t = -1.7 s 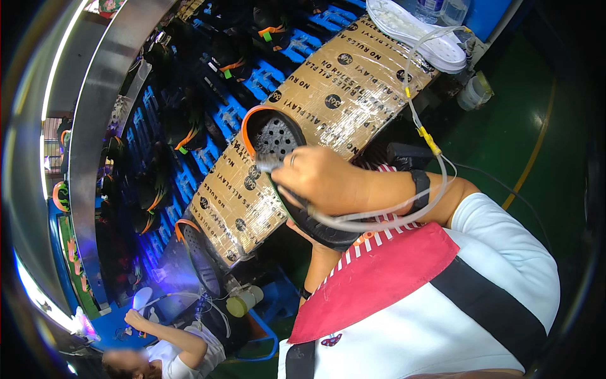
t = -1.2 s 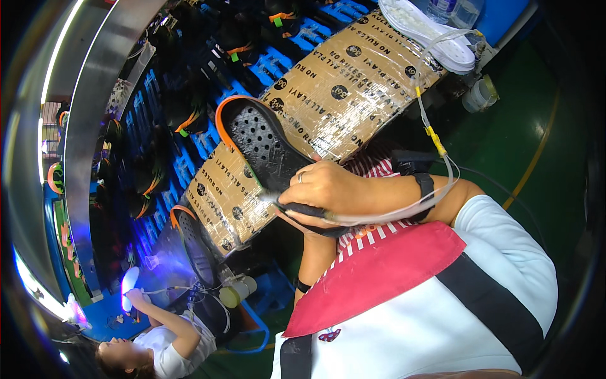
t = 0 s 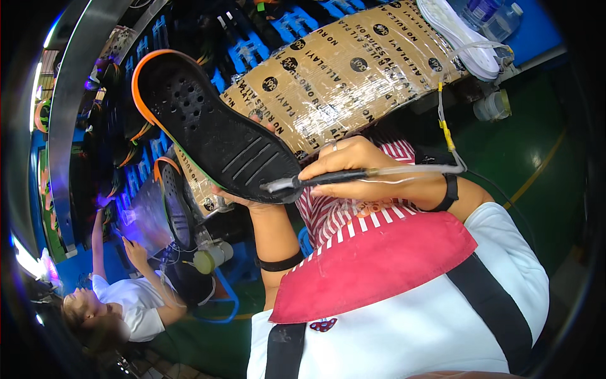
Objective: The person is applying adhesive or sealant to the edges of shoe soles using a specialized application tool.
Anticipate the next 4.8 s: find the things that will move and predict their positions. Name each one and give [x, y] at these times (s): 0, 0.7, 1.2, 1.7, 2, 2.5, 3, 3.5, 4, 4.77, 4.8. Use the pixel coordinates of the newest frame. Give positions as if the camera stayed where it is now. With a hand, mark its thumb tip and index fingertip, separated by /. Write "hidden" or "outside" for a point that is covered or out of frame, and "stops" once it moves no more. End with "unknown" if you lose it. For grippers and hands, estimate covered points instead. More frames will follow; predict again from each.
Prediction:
black shoe sole with orange and green rim: [213, 131] [264, 107] [328, 141] [318, 158] [308, 159] [303, 154] [306, 144] [279, 122] outside hidden hidden
glue brush with feed tube: [322, 178] [328, 185] [341, 198] [354, 193] [355, 196] [343, 171] [374, 97] [379, 65] [382, 45] [378, 49] [370, 49]
left hand: [211, 190]/[232, 125] [207, 162]/[240, 118] [272, 129]/[291, 126] [279, 129]/[291, 133] [273, 127]/[285, 132] [257, 137]/[281, 134] [259, 148]/[290, 130] [239, 165]/[272, 130] [153, 44]/outside unknown
right hand: [319, 204]/[306, 190] [327, 205]/[310, 195] [340, 209]/[323, 203] [349, 206]/[334, 200] [351, 206]/[339, 202] [343, 183]/[333, 169] [357, 108]/[354, 97] [369, 69]/[365, 59] [372, 42]/[368, 38] [366, 48]/[362, 44] [364, 49]/[360, 44]

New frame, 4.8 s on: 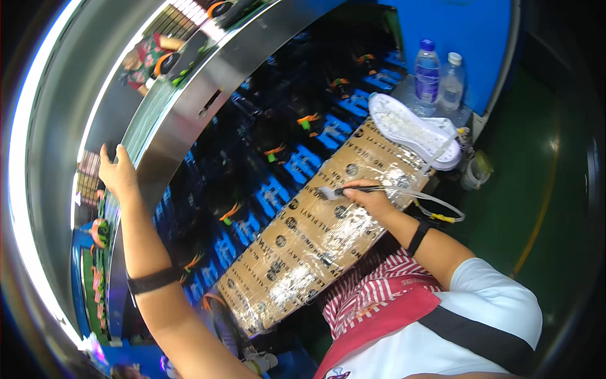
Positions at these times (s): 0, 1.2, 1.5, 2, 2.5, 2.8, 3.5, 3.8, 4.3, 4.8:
black shoe sole with orange and green rim: [98, 232] [107, 288] [128, 251] [267, 277] [286, 278] [280, 283] [292, 274] [291, 274] [285, 273] [275, 274]
glue brush with feed tube: [352, 189] [364, 172] [364, 166] [361, 163] [356, 198] [320, 271] [309, 303] [315, 312] [313, 293] [317, 295]
left hand: [122, 143]/[108, 144] [101, 297]/[99, 288] [132, 264]/[128, 232] [261, 291]/[271, 275] [282, 299]/[297, 277] [275, 303]/[300, 274] [297, 296]/[314, 278] [297, 295]/[313, 279] [289, 295]/[306, 276] [281, 291]/[290, 273]
right hand: [347, 192]/[345, 187] [363, 173]/[359, 168] [363, 166]/[359, 160] [366, 163]/[360, 158] [357, 200]/[349, 190] [318, 279]/[311, 271] [307, 304]/[297, 299] [312, 311]/[302, 306] [313, 297]/[304, 292] [317, 300]/[310, 292]

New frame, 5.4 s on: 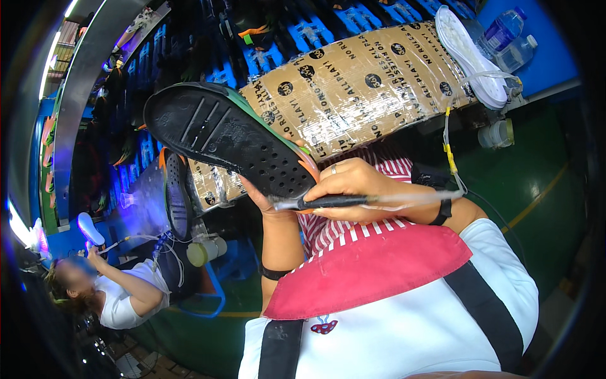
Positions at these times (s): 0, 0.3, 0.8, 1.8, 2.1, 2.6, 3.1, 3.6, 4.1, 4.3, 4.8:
black shoe sole with orange and green rim: [232, 137] [222, 141] [215, 131] [329, 135] [333, 150] [332, 154] [240, 146] [285, 155] [302, 149] [311, 152] [307, 156]
glue brush with feed tube: [327, 202] [329, 203] [333, 194] [340, 189] [345, 204] [341, 197] [359, 143] [349, 136] [342, 107] [310, 120] [303, 140]
left hand: [235, 172]/[265, 135] [226, 179]/[258, 134] [219, 176]/[260, 137] [294, 146]/[310, 139] [307, 149]/[320, 146] [307, 154]/[321, 151] [224, 162]/[238, 133] [253, 178]/[295, 149] [287, 169]/[319, 151] stops
right hand: [322, 215]/[312, 202] [324, 215]/[312, 204] [328, 215]/[314, 203] [338, 208]/[324, 198] [340, 216]/[326, 209] [340, 214]/[328, 206] [354, 158]/[341, 140] [344, 146]/[334, 131] [325, 112]/[325, 99] [304, 118]/[306, 106] [296, 135]/[300, 126]

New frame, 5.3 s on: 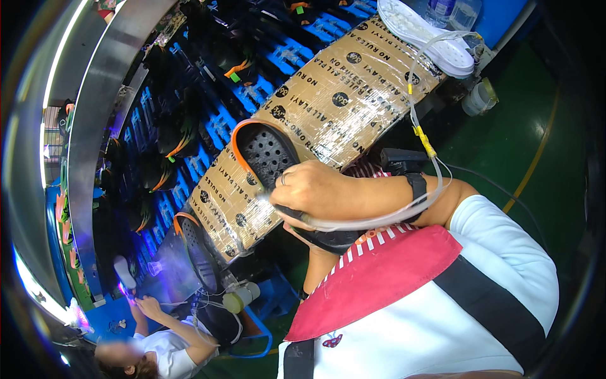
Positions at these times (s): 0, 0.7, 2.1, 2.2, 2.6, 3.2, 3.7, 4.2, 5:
black shoe sole with orange and green rim: [292, 188] [272, 185] [249, 183] [245, 186] [234, 196] [229, 181] [286, 171] [311, 181] [307, 198]
glue brush with feed tube: [289, 210] [301, 202] [305, 225] [304, 231] [315, 239] [324, 231] [333, 239] [331, 230] [336, 220]
left hand: [283, 211]/[306, 180] [271, 215]/[291, 178] [253, 229]/[267, 184] [253, 231]/[269, 181] [240, 238]/[253, 184] [222, 236]/[237, 184] [235, 205]/[258, 173] [269, 180]/[287, 176] [269, 182]/[282, 184]
right hand: [283, 210]/[281, 201] [293, 210]/[289, 199] [300, 230]/[293, 218] [300, 237]/[291, 225] [312, 245]/[299, 237] [327, 248]/[310, 239] [337, 253]/[320, 248] [336, 242]/[321, 240] [342, 230]/[328, 227]

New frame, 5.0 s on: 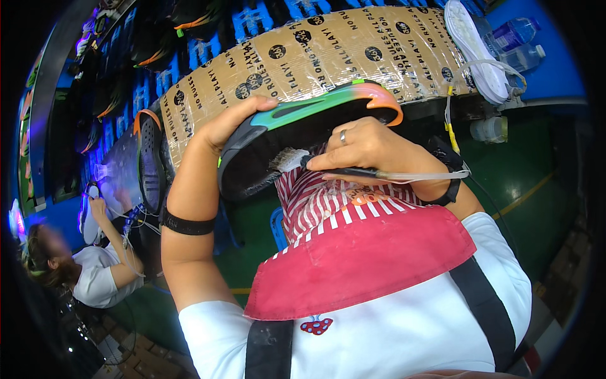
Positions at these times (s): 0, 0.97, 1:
glue brush with feed tube: [331, 167] [369, 94] [373, 89]
left hand: [269, 97]/[277, 108] [256, 116]/[290, 113] [256, 116]/[290, 113]
right hand: [334, 180]/[320, 171] [356, 102]/[352, 94] [359, 98]/[356, 90]

